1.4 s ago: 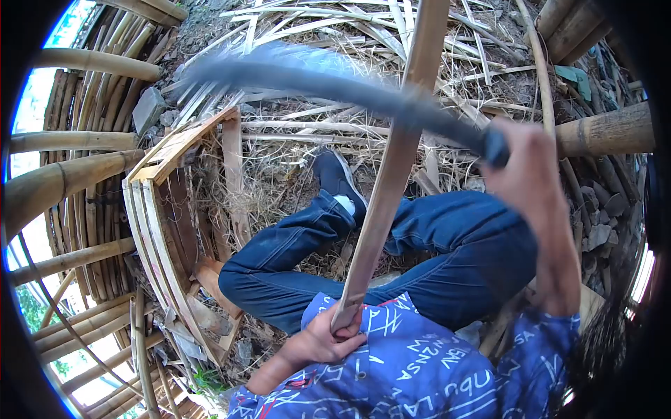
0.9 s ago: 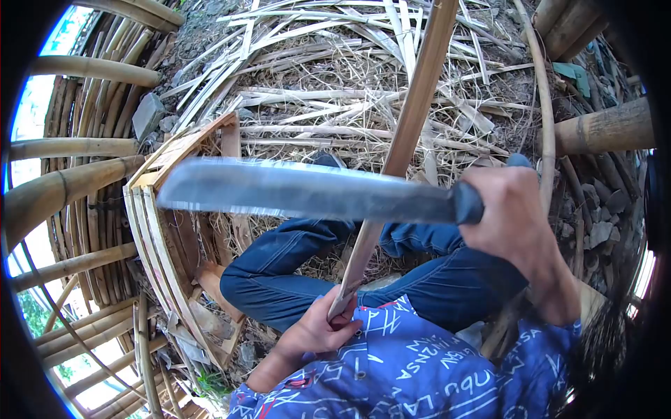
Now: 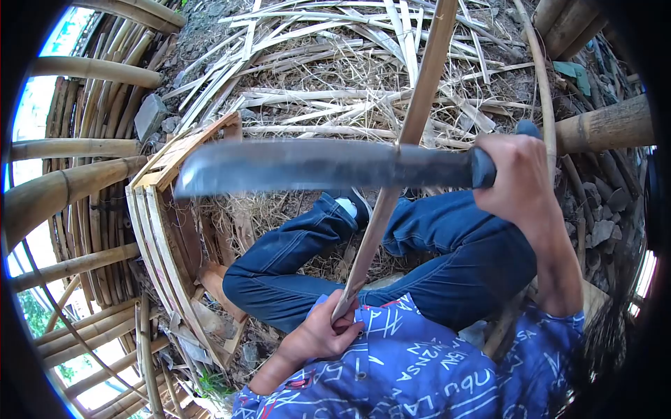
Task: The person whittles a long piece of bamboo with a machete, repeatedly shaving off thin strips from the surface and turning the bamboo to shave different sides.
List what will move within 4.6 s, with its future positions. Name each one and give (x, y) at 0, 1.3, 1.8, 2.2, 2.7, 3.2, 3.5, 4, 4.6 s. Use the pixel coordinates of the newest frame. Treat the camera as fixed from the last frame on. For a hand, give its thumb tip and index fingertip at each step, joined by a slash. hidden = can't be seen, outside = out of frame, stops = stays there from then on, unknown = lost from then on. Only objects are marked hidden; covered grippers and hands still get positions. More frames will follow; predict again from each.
machete with dark handle: (351, 166) (372, 154) (480, 36) (552, 22) (359, 200) (336, 244) (347, 229) (393, 62) (332, 260)
long flat bamboo strip: (407, 141) (414, 157) (424, 171) (406, 167) (360, 151) (405, 153) (401, 154) (392, 162) (376, 152)
left hand: (361, 325)/(355, 302) (361, 327)/(357, 307) (351, 337)/(349, 321) (328, 343)/(332, 320) (345, 317)/(343, 290) (373, 333)/(371, 298) (369, 335)/(367, 299) (363, 343)/(359, 313) (380, 319)/(373, 283)
right hand: (477, 170)/(480, 153) (488, 172)/(490, 159) (529, 96)/(531, 90) (566, 74)/(570, 77) (471, 212)/(479, 198) (449, 237)/(452, 215) (463, 218)/(469, 198) (506, 139)/(513, 129) (443, 253)/(449, 236)

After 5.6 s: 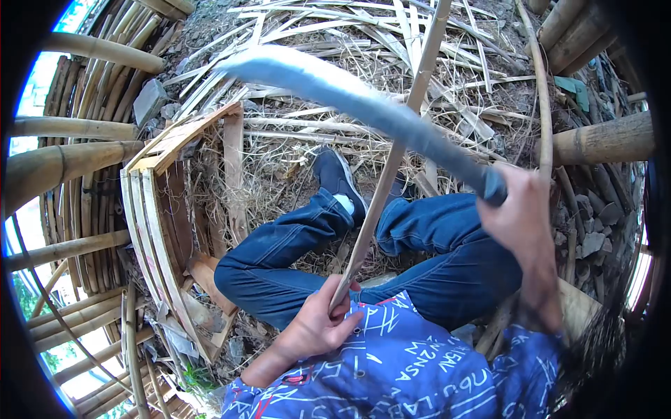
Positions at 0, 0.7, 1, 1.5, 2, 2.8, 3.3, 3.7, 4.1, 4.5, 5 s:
machete with dark handle: (375, 110) (371, 142) (406, 106) (307, 258) (407, 86) (306, 254) (328, 227) (344, 181) (470, 50) (322, 240) (383, 108)
long flat bamboo strip: (395, 157) (408, 156) (419, 154) (404, 155) (420, 163) (406, 162) (419, 166) (414, 163) (426, 178) (408, 167) (416, 166)
left hand: (363, 315)/(355, 286) (364, 303)/(363, 280) (360, 303)/(358, 283) (356, 289)/(356, 275) (362, 306)/(366, 296) (380, 301)/(374, 298) (377, 302)/(369, 289) (375, 308)/(368, 296) (361, 332)/(360, 310) (361, 315)/(360, 299) (348, 322)/(343, 309)
right hand: (483, 193)/(487, 182) (470, 204)/(476, 196) (495, 190)/(499, 183) (413, 265)/(422, 249) (487, 168)/(492, 161) (409, 279)/(420, 259) (427, 249)/(436, 236) (445, 203)/(456, 191) (513, 131)/(522, 132) (436, 254)/(445, 239) (491, 164)/(501, 150)

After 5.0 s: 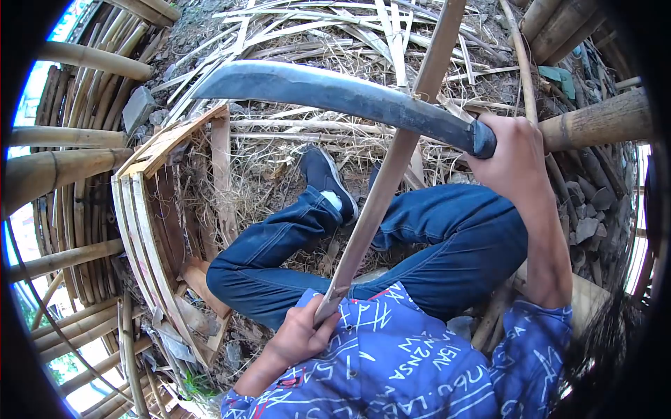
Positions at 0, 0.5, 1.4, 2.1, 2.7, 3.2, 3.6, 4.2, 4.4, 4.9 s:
machete with dark handle: (362, 98) (499, 19) (320, 233) (393, 65) (302, 222) (396, 52) (412, 56) (327, 147) (315, 182) (305, 218)
long flat bamboo strip: (398, 155) (411, 161) (362, 134) (392, 150) (381, 142) (396, 158) (374, 150) (360, 126) (356, 131) (365, 161)
left hand: (339, 315)/(333, 303) (327, 326)/(324, 314) (377, 270)/(367, 256) (372, 303)/(359, 299) (368, 283)/(355, 283) (370, 317)/(362, 305) (360, 311)/(350, 284) (341, 259)/(341, 251) (337, 250)/(329, 249) (340, 270)/(330, 262)
right hand: (472, 147)/(481, 132) (528, 78)/(536, 81) (425, 224)/(431, 207) (470, 155)/(476, 148) (410, 230)/(419, 217) (467, 126)/(474, 121) (466, 145)/(475, 144) (412, 212)/(418, 207) (397, 226)/(402, 217) (387, 234)/(391, 225)

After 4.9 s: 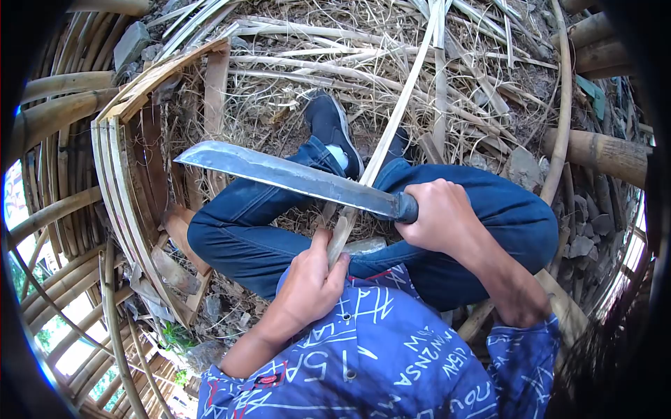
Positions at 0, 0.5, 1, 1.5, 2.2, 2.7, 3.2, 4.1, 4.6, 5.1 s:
machete with dark handle: (309, 181) (343, 132) (405, 55) (276, 232) (307, 208) (331, 150) (391, 71) (273, 260) (283, 240) (326, 161)
long flat bamboo strip: (394, 124) (380, 164) (362, 170) (363, 176) (372, 173) (367, 178) (365, 171) (361, 189) stops
left hand: (345, 252)/(334, 239) (330, 285)/(321, 271) (293, 320)/(286, 306) (295, 317)/(285, 304) (309, 316)/(299, 304) (302, 316)/(293, 304) (296, 317)/(288, 308) (311, 309)/(292, 294) (312, 308)/(291, 301) (312, 308)/(293, 301)
right hand: (405, 216)/(411, 206) (427, 177)/(434, 174) (452, 104)/(458, 105) (365, 265)/(376, 254) (388, 248)/(399, 240) (408, 193)/(421, 184) (440, 135)/(445, 135) (358, 286)/(370, 277) (371, 266)/(378, 258) (407, 223)/(415, 220)

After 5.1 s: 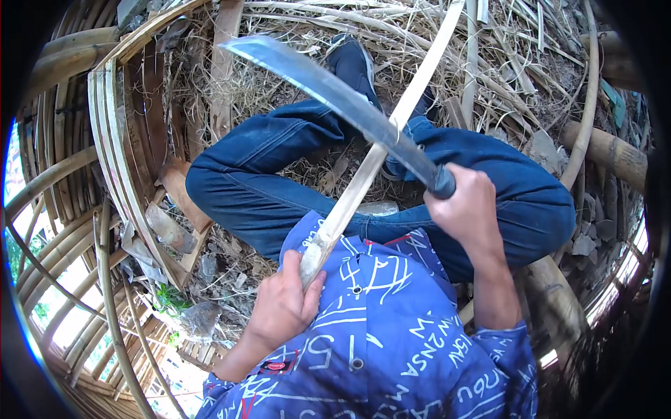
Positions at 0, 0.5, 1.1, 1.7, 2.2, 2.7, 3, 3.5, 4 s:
machete with dark handle: (351, 107) (279, 215) (300, 177) (299, 212) (343, 143) (344, 134) (341, 134) (381, 80) (294, 212)
left hand: (322, 273)/(301, 263) (320, 272)/(302, 256) (324, 272)/(299, 263) (326, 279)/(303, 262) (321, 283)/(298, 265) (322, 280)/(298, 264) (321, 281)/(297, 265) (314, 287)/(292, 272) (331, 276)/(301, 261)
right hand: (436, 185)/(444, 182) (374, 248)/(386, 235) (397, 232)/(409, 226) (386, 247)/(398, 234) (422, 199)/(434, 197) (427, 186)/(435, 181) (426, 184)/(434, 180) (441, 152)/(448, 152) (356, 265)/(395, 243)

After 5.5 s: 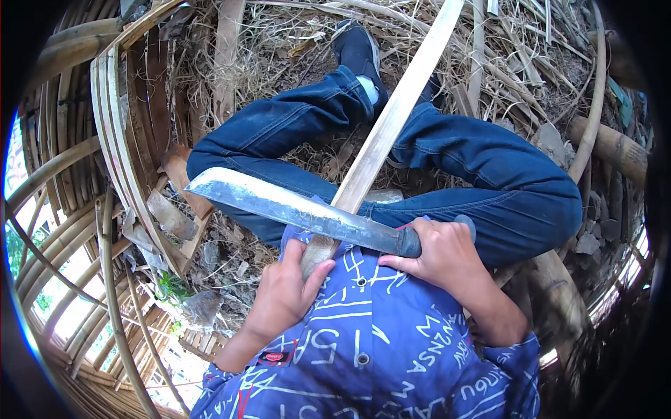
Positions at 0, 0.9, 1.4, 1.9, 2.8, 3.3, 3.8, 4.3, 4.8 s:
machete with dark handle: (315, 217) (324, 217) (377, 140) (306, 216) (299, 217) (306, 218) (310, 221) (317, 221) (371, 161)
left hand: (327, 260)/(308, 250) (330, 265)/(307, 250) (318, 269)/(297, 258) (326, 260)/(302, 247) (326, 258)/(309, 236) (332, 260)/(311, 230) (327, 263)/(311, 235) (325, 265)/(311, 242) (320, 265)/(301, 256)
right hand: (379, 264)/(420, 234) (390, 259)/(426, 230) (429, 212)/(470, 205) (375, 273)/(404, 238) (368, 273)/(401, 240) (368, 268)/(407, 240) (376, 266)/(404, 235) (383, 265)/(409, 237) (427, 238)/(467, 228)

